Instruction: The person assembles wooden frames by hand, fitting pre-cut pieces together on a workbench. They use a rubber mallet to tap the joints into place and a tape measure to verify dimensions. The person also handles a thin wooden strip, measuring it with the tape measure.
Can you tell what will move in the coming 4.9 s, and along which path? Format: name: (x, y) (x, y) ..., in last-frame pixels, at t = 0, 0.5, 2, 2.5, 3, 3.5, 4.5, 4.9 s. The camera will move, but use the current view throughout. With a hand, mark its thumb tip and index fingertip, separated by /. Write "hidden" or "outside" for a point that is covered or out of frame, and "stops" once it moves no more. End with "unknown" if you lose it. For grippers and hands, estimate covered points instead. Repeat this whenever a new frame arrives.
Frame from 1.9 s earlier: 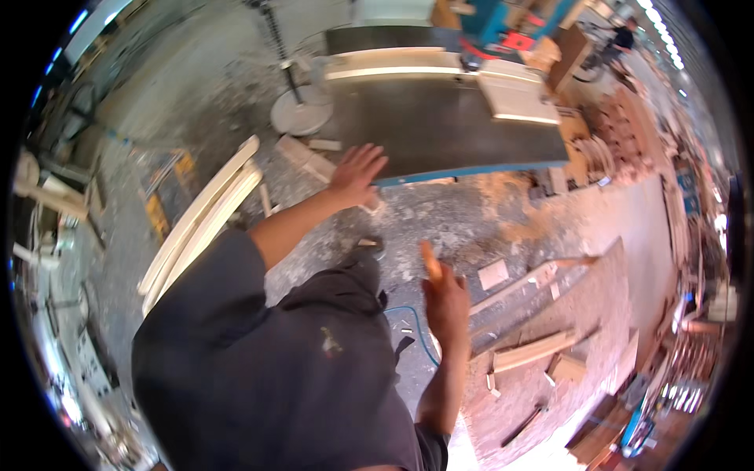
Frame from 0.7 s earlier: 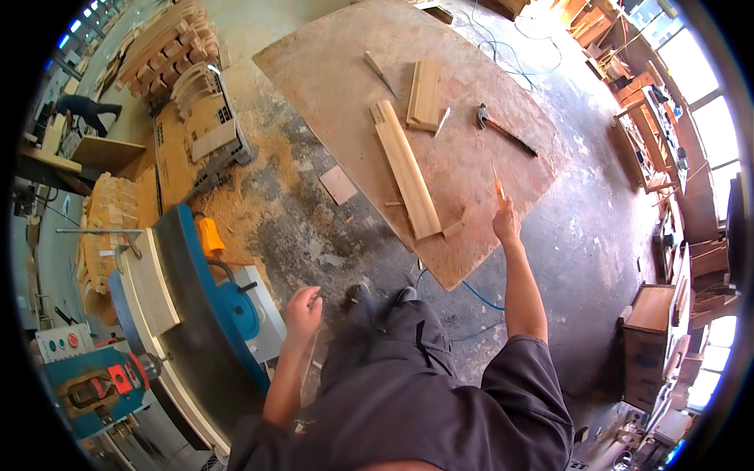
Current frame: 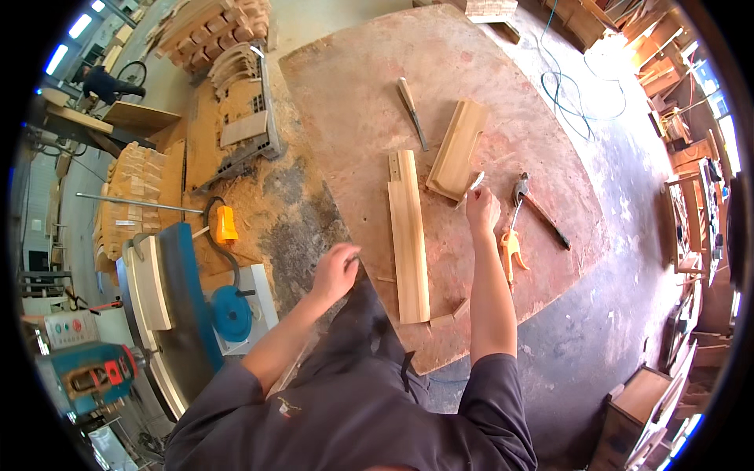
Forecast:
long curved wooden side piece: (409, 235) (407, 231) (195, 341) (229, 381) (166, 362) (273, 211) (478, 369) (492, 427)
wide wooden rail with handle cutout: (457, 150) (457, 150) (457, 150) (457, 150) (457, 150) (457, 150) (464, 144) (511, 319)
small silver pen-like tool: (471, 187) (482, 186) hidden hidden (486, 204) stops
left hand: (355, 261)/(358, 251) (409, 212)/(388, 186) (229, 355)/(218, 339) (232, 378)/(222, 368) (183, 355)/(178, 341) (271, 255)/(293, 235) (461, 148)/(466, 148) (501, 317)/(507, 305)
right hand: (471, 191)/(476, 195) (483, 196)/(490, 197) (211, 304)/(213, 298) (82, 325)/(85, 316) (113, 296)/(121, 291) (318, 303)/(337, 256) (410, 388)/(445, 393) (448, 450)/(463, 429)

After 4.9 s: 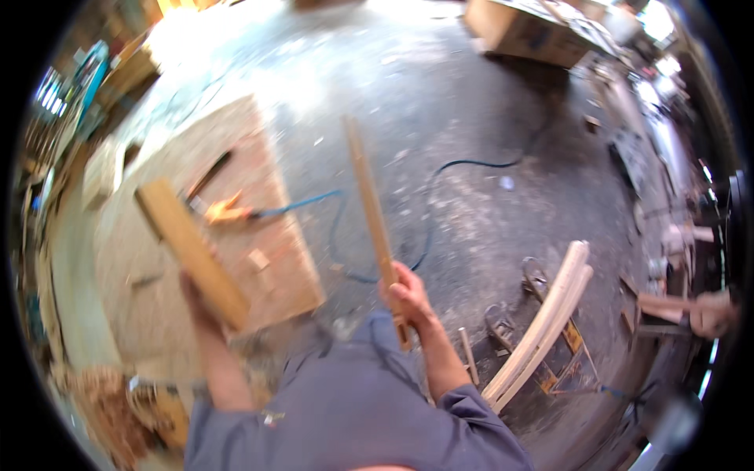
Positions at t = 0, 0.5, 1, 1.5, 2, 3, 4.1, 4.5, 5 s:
long curved wooden side piece: (376, 230) (548, 193) (579, 144) (586, 115) (573, 54) (533, 6) (544, 3) outside outside
wide wooden rail with handle cutout: (192, 253) (366, 213) (482, 131) (529, 78) (532, 35) (504, 5) outside stops
left hand: (180, 267)/(205, 245) (374, 216)/(365, 208) (492, 137)/(471, 125) (534, 90)/(518, 69) (533, 45)/(524, 28) (504, 8)/outside (545, 6)/(540, 0) (548, 2)/outside (550, 2)/outside
right hand: (390, 286)/(384, 261) (552, 226)/(528, 226) (583, 162)/(573, 164) (582, 124)/(590, 132) (577, 65)/(583, 64) (542, 15)/(540, 8) (549, 6)/(546, 8) outside outside

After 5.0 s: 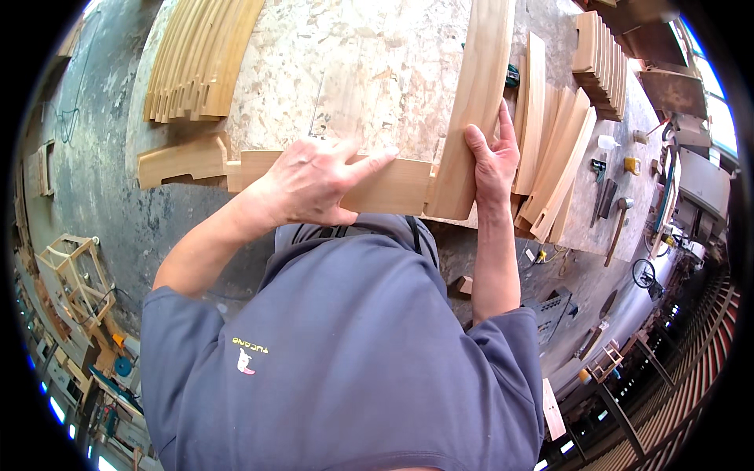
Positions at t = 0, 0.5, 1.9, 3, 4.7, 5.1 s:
long curved wooden side piece: (476, 104) (463, 97) (457, 76) (457, 76) (418, 105) (424, 64)
flat wooden rail with tenons: (332, 180) (331, 169) (362, 118) (269, 172) (357, 90) (327, 98)
rubber mallet with wooden handle: (620, 221) (620, 221) (620, 221) (604, 200) (628, 305) (491, 187)
left hand: (349, 208)/(394, 152) (358, 194)/(395, 141) (340, 121)/(354, 54) (204, 113)/(171, 85) (376, 104)/(355, 88) (333, 112)/(328, 105)
right hand: (468, 127)/(497, 101) (456, 113)/(478, 91) (461, 152)/(471, 140) (604, 222)/(605, 222) (532, 196)/(550, 158) (484, 205)/(494, 186)

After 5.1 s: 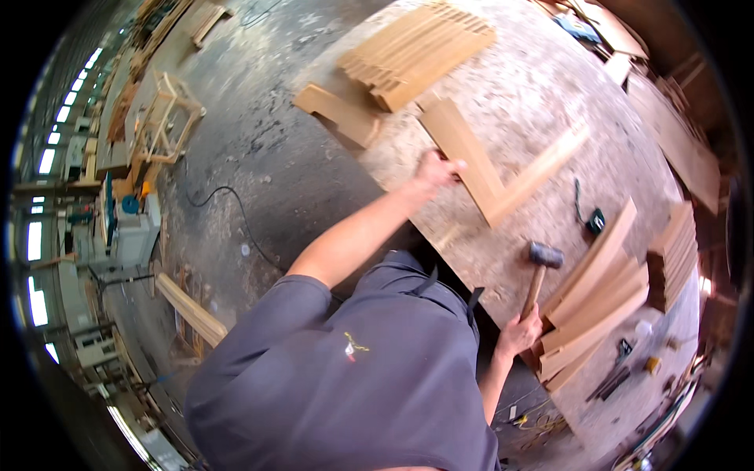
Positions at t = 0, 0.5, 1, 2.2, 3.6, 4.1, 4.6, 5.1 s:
long curved wooden side piece: (541, 172) (540, 173) (541, 172) (577, 194) (534, 118) (542, 123) (532, 131) (515, 140)
flat wooden rail with tenons: (463, 155) (460, 179) (454, 175) (472, 167) (473, 104) (498, 105) (497, 117) (499, 122)
long curved wooden side piece: (439, 68) (439, 68) (443, 71) (448, 87) (501, 45) (511, 51) (502, 52) (507, 60)
rubber mallet with wooden handle: (538, 277) (521, 224) (515, 177) (515, 177) (515, 177) (541, 271) (649, 19) (600, 72)
left hand: (463, 163)/(462, 157) (438, 166)/(435, 166) (398, 117)/(394, 103) (424, 105)/(428, 103) (486, 64)/(480, 33) (493, 68)/(491, 58) (495, 72)/(493, 65) (497, 79)/(491, 73)
right hand: (519, 314)/(536, 303) (506, 266)/(521, 251) (464, 203)/(471, 166) (486, 209)/(488, 162) (454, 145)/(494, 110) (517, 300)/(530, 297) (631, 94)/(633, 74) (578, 100)/(587, 87)

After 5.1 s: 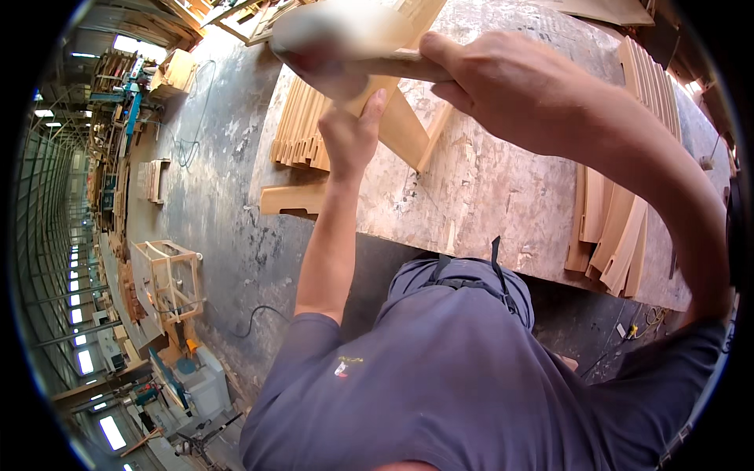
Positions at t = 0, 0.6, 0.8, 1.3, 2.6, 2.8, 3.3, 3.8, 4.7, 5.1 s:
long curved wooden side piece: (438, 125) (432, 117) (468, 123) (517, 171) (505, 164) (505, 162) (506, 163) (515, 164) (507, 164) (506, 150)
wide wooden rail with handle cutout: (295, 199) (295, 199) (295, 199) (295, 199) (432, 79) (448, 86) (452, 91) (440, 98) stops
flat wooden rail with tenons: (403, 130) (371, 136) (393, 181) (447, 235) (437, 235) stops
long curved wooden side piece: (383, 65) (331, 63) (323, 110) (395, 163) (382, 158) (382, 158) (382, 158) (382, 158) (383, 160) (381, 150)
rubber mallet with wooden handle: (371, 61) (470, 67) (563, 190) (556, 213) stops
left hand: (378, 94)/(372, 91) (314, 109)/(310, 107) (310, 175)/(313, 163) (382, 228)/(390, 232) (419, 92)/(435, 65) (435, 96)/(453, 72) (437, 102)/(453, 80) (465, 112)/(458, 82) (400, 95)/(389, 84) (389, 96)/(384, 85)
right hand: (427, 68)/(429, 47) (517, 128)/(515, 98) (561, 225)/(573, 207) (543, 237)/(552, 219) (489, 203)/(507, 177) (488, 204)/(506, 179) (489, 204)/(507, 179) (497, 208)/(513, 181) (505, 104)/(506, 88) (500, 107)/(505, 89)

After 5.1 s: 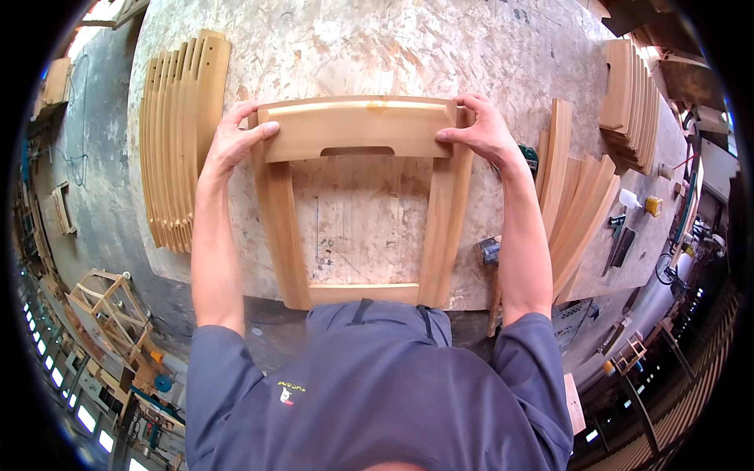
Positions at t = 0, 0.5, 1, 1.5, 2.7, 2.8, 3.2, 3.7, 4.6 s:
long curved wooden side piece: (447, 212) (468, 254) (569, 408) (541, 383) (555, 467) (577, 446) (584, 384) (590, 377) (505, 321)
wide wooden rail with handle cutout: (357, 127) (350, 173) (383, 468) (340, 359) outside outside (381, 457) (389, 461) (327, 368)
flat wooden rail with tenons: (364, 294) (365, 304) hidden hidden hidden hidden hidden hidden (389, 364)
long curved wooden side piece: (278, 218) (251, 248) (163, 396) (187, 342) (163, 369) (166, 377) (155, 393) (147, 394) (244, 438)
left hand: (273, 129)/(264, 103) (219, 196)/(197, 126) (207, 407)/(127, 367) (223, 429)/(183, 424) (223, 423)/(179, 421) (218, 420)/(162, 419) (186, 399)/(126, 360) (180, 383)/(157, 399) (122, 330)/(94, 272)
right hand: (443, 136)/(452, 99) (466, 185)/(497, 104) (507, 389)/(598, 381) (503, 374)/(563, 396) (514, 393)/(569, 409) (512, 386)/(581, 398) (500, 376)/(570, 394) (511, 383)/(572, 401) (515, 360)/(596, 305)

